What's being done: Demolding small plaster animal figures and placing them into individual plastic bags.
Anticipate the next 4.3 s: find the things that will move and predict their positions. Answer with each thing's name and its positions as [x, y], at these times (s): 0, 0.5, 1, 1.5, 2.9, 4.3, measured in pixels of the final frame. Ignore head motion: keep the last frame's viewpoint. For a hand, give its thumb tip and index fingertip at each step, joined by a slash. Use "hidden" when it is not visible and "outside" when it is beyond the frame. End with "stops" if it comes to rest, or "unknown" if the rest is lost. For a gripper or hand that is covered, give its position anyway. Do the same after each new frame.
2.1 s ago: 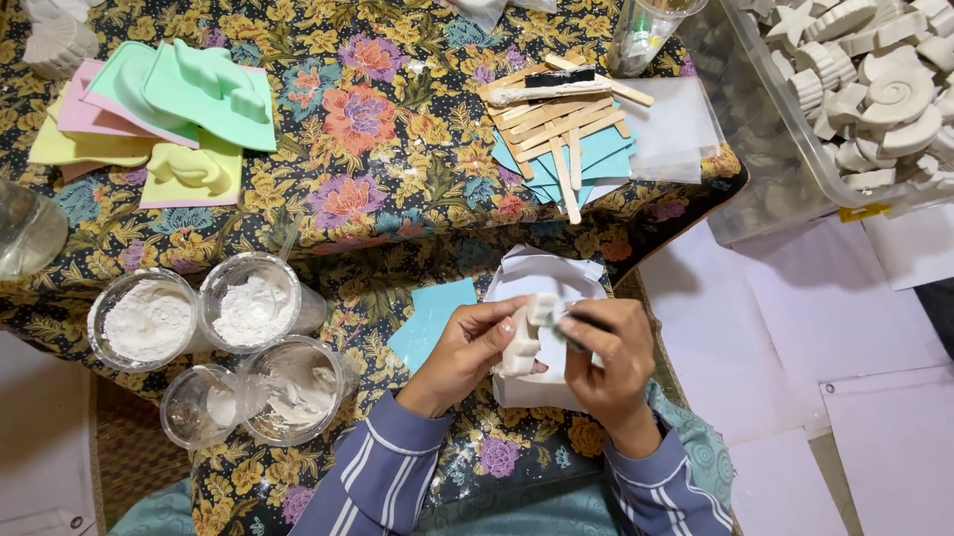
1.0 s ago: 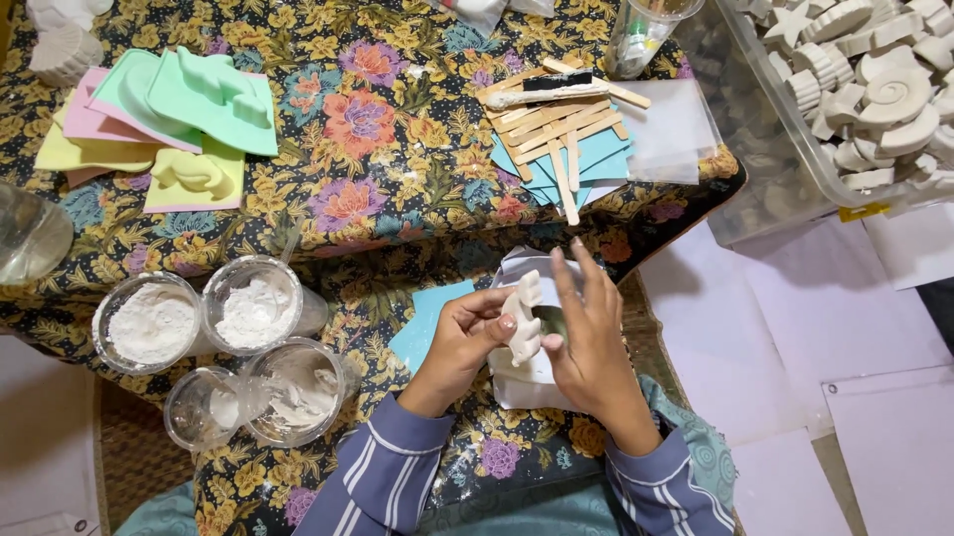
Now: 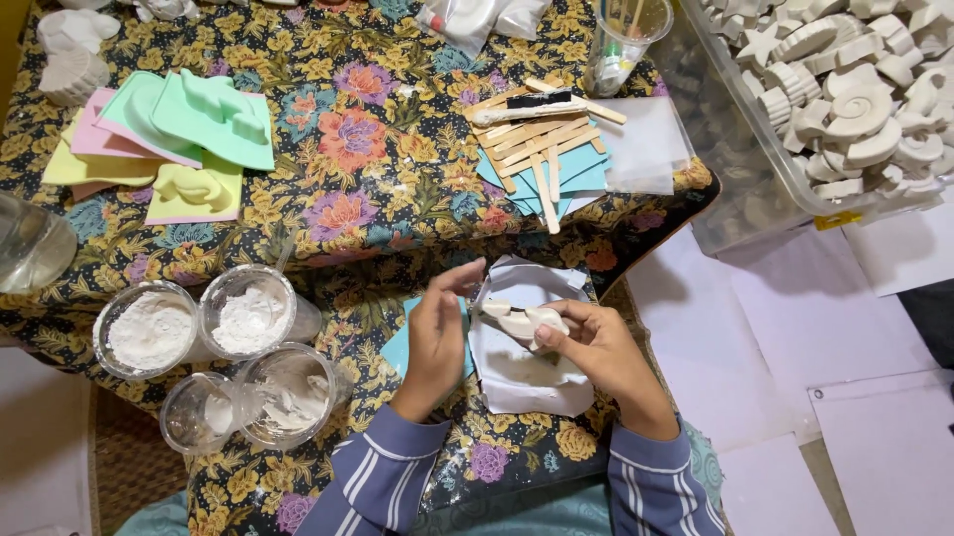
white plaster dolphin figure: [528, 323] [533, 325] [541, 313] [464, 344] hidden [441, 337]
small clear plastic bag: [645, 141] [645, 141] [645, 141] [645, 141] [662, 137] [757, 64]
left hand: [443, 289]/[480, 264] [518, 341]/[527, 310] [525, 343]/[523, 315] [419, 394]/[415, 354] [607, 216]/[653, 172] [733, 180]/[694, 111]
right hand: [538, 335]/[531, 316] [552, 333]/[543, 324] [542, 371]/[560, 279] [473, 383]/[466, 330] [725, 156]/[717, 153] outside/[911, 7]

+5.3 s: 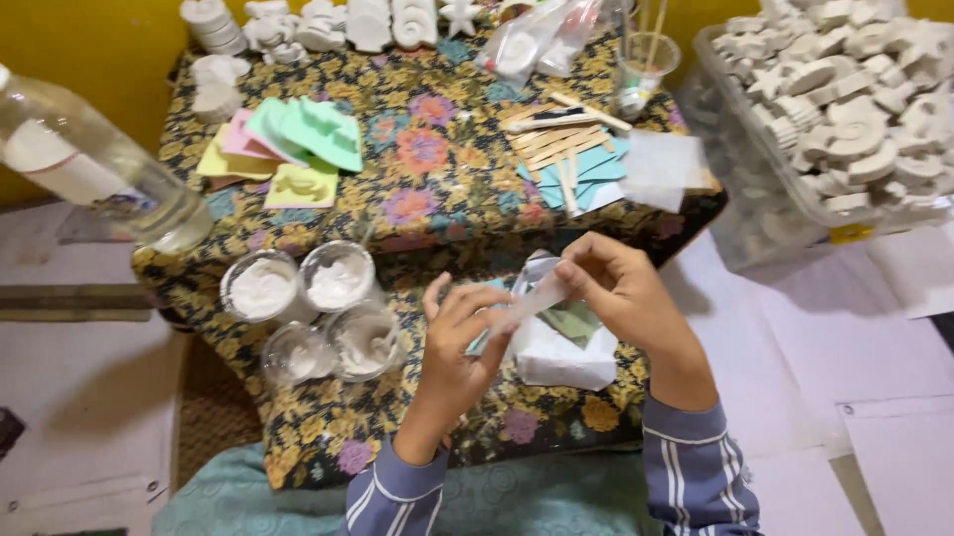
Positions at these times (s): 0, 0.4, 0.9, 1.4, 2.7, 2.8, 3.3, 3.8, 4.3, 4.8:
white plaster dolphin figure: [468, 311] [468, 311] [468, 311] [461, 319] [518, 301] [528, 301] [507, 298] [522, 287] [511, 305] [507, 310]
small clear plastic bag: [525, 305] [431, 330] [459, 364] [454, 368] [470, 307] [466, 311] [473, 313] [482, 298] [489, 323] [479, 323]
left hand: [519, 317]/[520, 323] [444, 329]/[434, 340] [435, 382]/[429, 369] [433, 388]/[425, 376] [449, 335]/[454, 316] [449, 333]/[454, 316] [456, 324]/[476, 329] [465, 282]/[491, 276] [471, 282]/[484, 296] [461, 275]/[501, 263]
right hand: [562, 268]/[559, 271] [447, 362]/[451, 316] [479, 302]/[467, 271] [473, 323]/[457, 297] [514, 320]/[503, 299] [536, 322]/[518, 300] [507, 308]/[498, 288] [527, 285]/[512, 274] [512, 275]/[502, 275] [515, 288]/[510, 282]

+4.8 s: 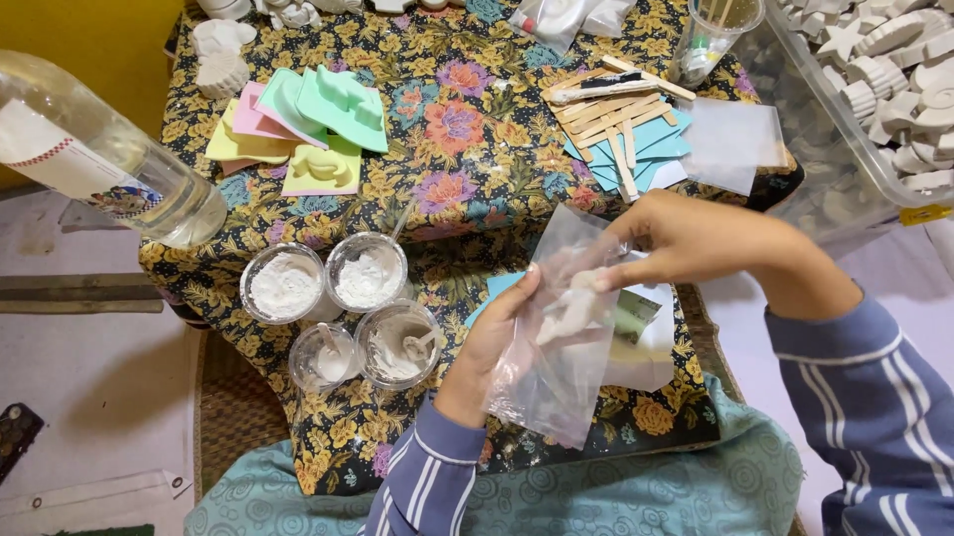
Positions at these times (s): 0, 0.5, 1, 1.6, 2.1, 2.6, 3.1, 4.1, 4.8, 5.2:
white plaster dolphin figure: [572, 308] [580, 326] [562, 278] [574, 304] [589, 285] [564, 260] [556, 260] [550, 250] [539, 255] [554, 263]
small clear plastic bag: [560, 328] [595, 289] [623, 271] [631, 279] [623, 254] [610, 234] [605, 239] [596, 227] [587, 230] [602, 237]
small yellow paint tube: hidden hidden hidden hidden hidden hidden hidden hidden [727, 143] [683, 196]
left hand: [535, 272]/[576, 258] [532, 286]/[584, 281] [519, 314]/[543, 289] [528, 274]/[552, 261] [540, 272]/[573, 252] [541, 266]/[550, 235] [534, 264]/[543, 234] [528, 254]/[536, 227] [511, 259]/[521, 228] [530, 267]/[537, 237]
right hand: [602, 289]/[589, 281] [636, 219]/[632, 238] [696, 238]/[669, 253] [664, 327]/[626, 271] [681, 209]/[642, 232] [702, 235]/[694, 234] outside [738, 14]/outside [764, 144]/[763, 151] [706, 198]/[701, 190]

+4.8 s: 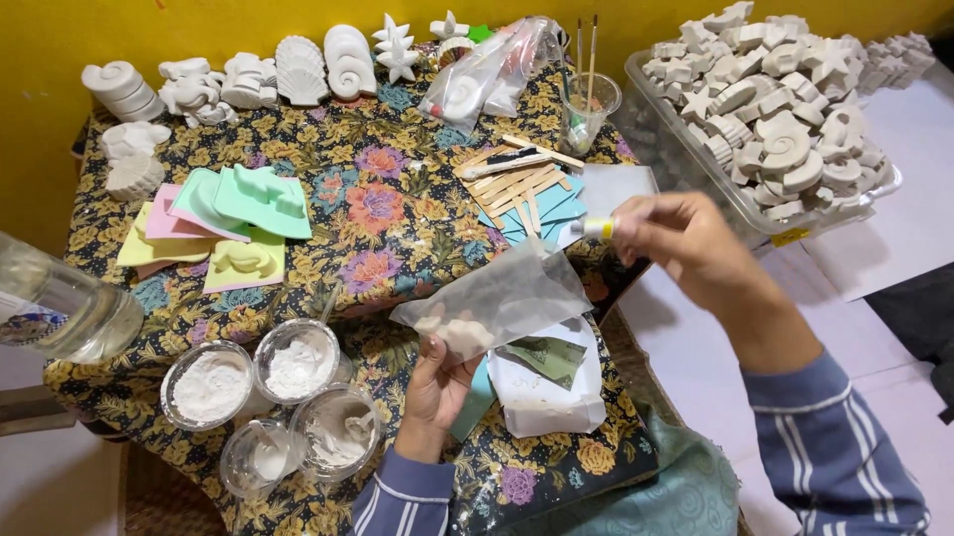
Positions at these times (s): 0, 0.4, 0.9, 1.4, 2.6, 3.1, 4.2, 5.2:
white plaster dolphin figure: [456, 332] [472, 338] [484, 347] [498, 346] [473, 336] [477, 334] [481, 343] [474, 345]
small clear plastic bag: [499, 301] [513, 306] [519, 318] [510, 317] [507, 302] [509, 298] [527, 317] [513, 324]
small yellow paint tube: [592, 228] [561, 278] [508, 310] [489, 318] [450, 312] [453, 309] [457, 313] [450, 318]
thin wooden paintbrush: [592, 71] [592, 71] [592, 71] [592, 71] [592, 71] [604, 48] [551, 302] [508, 332]
left hand: [432, 338]/[439, 306] [451, 343]/[455, 313] [470, 349]/[474, 320] [481, 350]/[491, 331] [453, 342]/[468, 319] [454, 337]/[472, 316] [454, 340]/[466, 316] [448, 340]/[459, 314]
right hand: [619, 228]/[621, 232] [579, 280]/[575, 272] [525, 311]/[523, 300] [510, 308]/[502, 306] [612, 40]/outside [613, 17]/[612, 14] [609, 300]/[618, 298] [569, 342]/[579, 358]

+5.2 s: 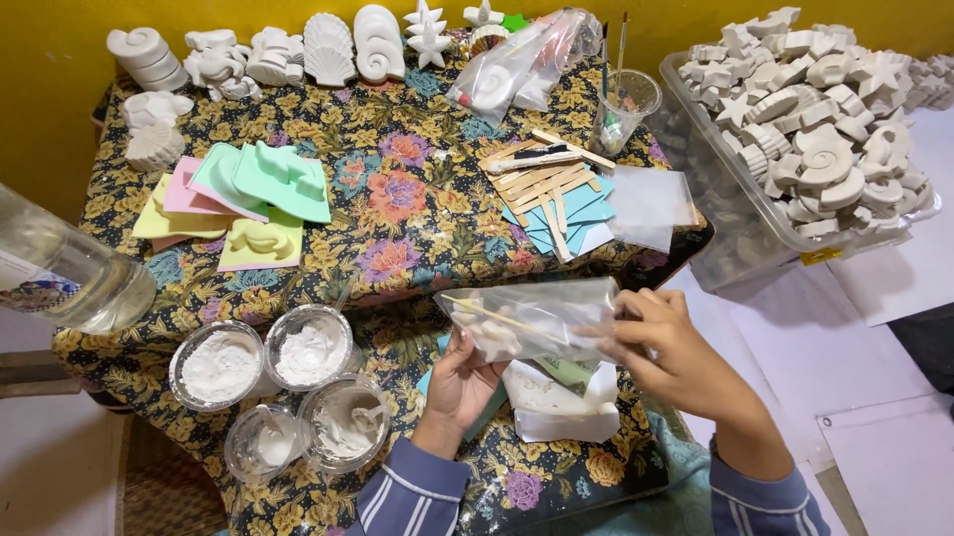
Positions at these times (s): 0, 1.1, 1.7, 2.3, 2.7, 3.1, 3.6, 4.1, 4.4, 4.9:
white plaster dolphin figure: [489, 338] [527, 351] [521, 338] [513, 321] [524, 326] [534, 337] hidden hidden hidden hidden
small clear plastic bag: [534, 320] [542, 299] [500, 249] [506, 275] [519, 313] [527, 322] [521, 307] [534, 329] [543, 323] [543, 326]
thin wooden paintbrush: [529, 328] [520, 322] [519, 312] [519, 300] [528, 312] hidden hidden hidden hidden hidden
left hand: [463, 331]/[475, 304] [511, 354]/[503, 328] [472, 279]/[492, 297] [464, 298]/[490, 305] [481, 309]/[505, 309] [509, 315]/[505, 312] [483, 299]/[487, 287] [512, 307]/[517, 293] [527, 323]/[531, 288] [517, 311]/[538, 310]
right hand: [595, 343]/[602, 361] [544, 297]/[541, 309] [521, 243]/[534, 281] [553, 247]/[535, 223] [556, 298]/[548, 291] [558, 305]/[547, 306] [544, 299]/[541, 289] [554, 307]/[549, 302] [556, 296]/[547, 293] [540, 322]/[512, 305]

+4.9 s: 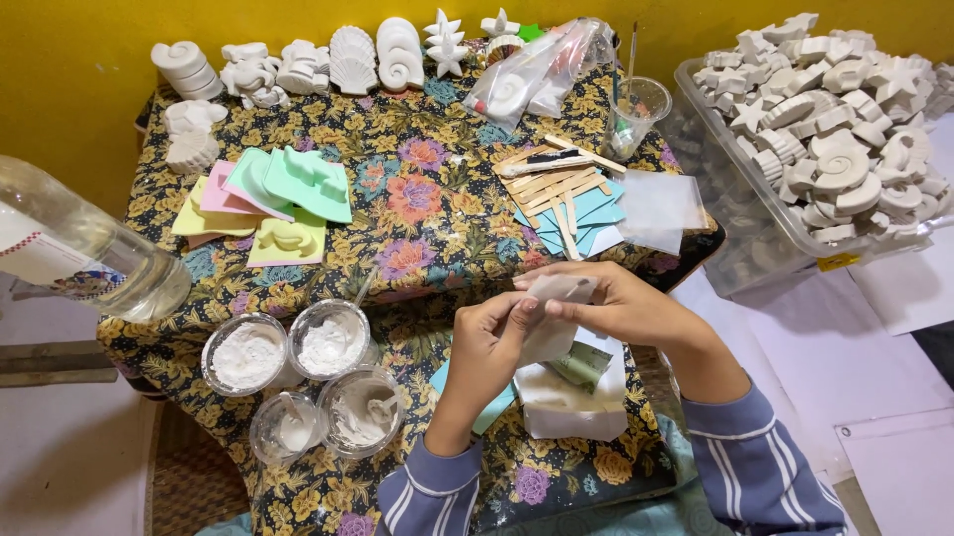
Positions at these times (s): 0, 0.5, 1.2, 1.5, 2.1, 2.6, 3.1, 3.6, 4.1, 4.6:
white plaster dolphin figure: hidden [563, 306] [544, 299] [532, 220] [476, 80] [476, 97] stops
small clear plastic bag: [552, 313] [569, 281] [557, 277] [537, 188] [482, 63] [488, 85] stops
thin wooden paintbrush: hidden [563, 269] [555, 267] [521, 190] [471, 55] [477, 74] hidden hidden hidden hidden
white paper tray: [572, 374] [572, 374] [572, 374] [572, 374] [572, 374] [572, 374] [572, 374] [563, 364] [574, 349] [580, 349]
left hand: [527, 298]/[547, 298] [548, 328]/[524, 289] [518, 310]/[512, 296] [495, 333]/[504, 317] [509, 342]/[518, 325] [507, 340]/[516, 321] [489, 332]/[495, 319] [488, 346]/[485, 342] [520, 381]/[514, 361] [473, 463]/[440, 419]
right hand: [548, 308]/[522, 293] [607, 250]/[590, 257] [587, 257]/[569, 260] [565, 155]/[551, 175] [497, 27]/[498, 48] [500, 50]/[522, 61] [517, 79]/[552, 14] [595, 339]/[606, 315] [622, 360]/[631, 335] [478, 347]/[477, 313]

